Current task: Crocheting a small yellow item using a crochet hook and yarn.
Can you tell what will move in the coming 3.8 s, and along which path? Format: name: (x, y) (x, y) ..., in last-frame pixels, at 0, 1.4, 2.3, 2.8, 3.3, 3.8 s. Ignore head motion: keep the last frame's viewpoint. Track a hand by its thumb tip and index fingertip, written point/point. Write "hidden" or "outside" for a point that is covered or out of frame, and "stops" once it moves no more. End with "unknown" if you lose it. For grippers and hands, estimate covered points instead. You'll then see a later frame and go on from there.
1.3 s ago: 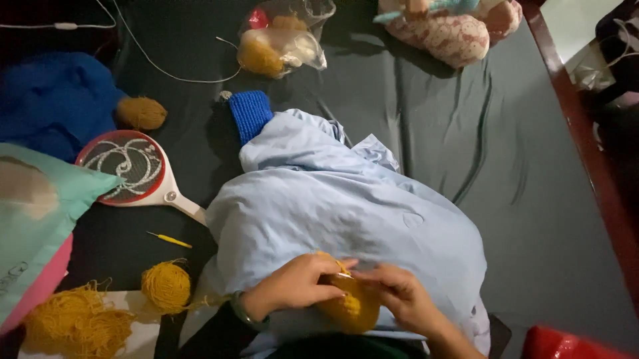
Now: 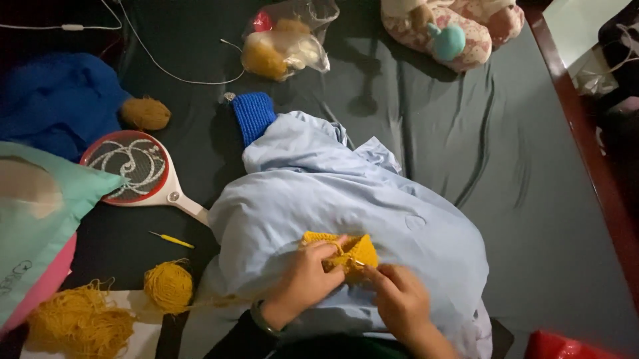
yellow crochet piece: (344, 255) (339, 287) (365, 312) (344, 295) (324, 259) (353, 256)
metal crochet hook: (362, 265) (361, 279) (357, 293) (352, 284) (351, 267) (349, 259)
left hand: (338, 268)/(347, 240) (335, 287)/(347, 273) (341, 305)/(337, 298) (330, 284)/(334, 285) (340, 273)/(352, 247) (344, 270)/(339, 268)
right hand: (382, 277)/(368, 268) (378, 284)/(371, 281) (381, 299)/(360, 284) (380, 290)/(355, 280) (387, 289)/(356, 270) (367, 275)/(363, 266)

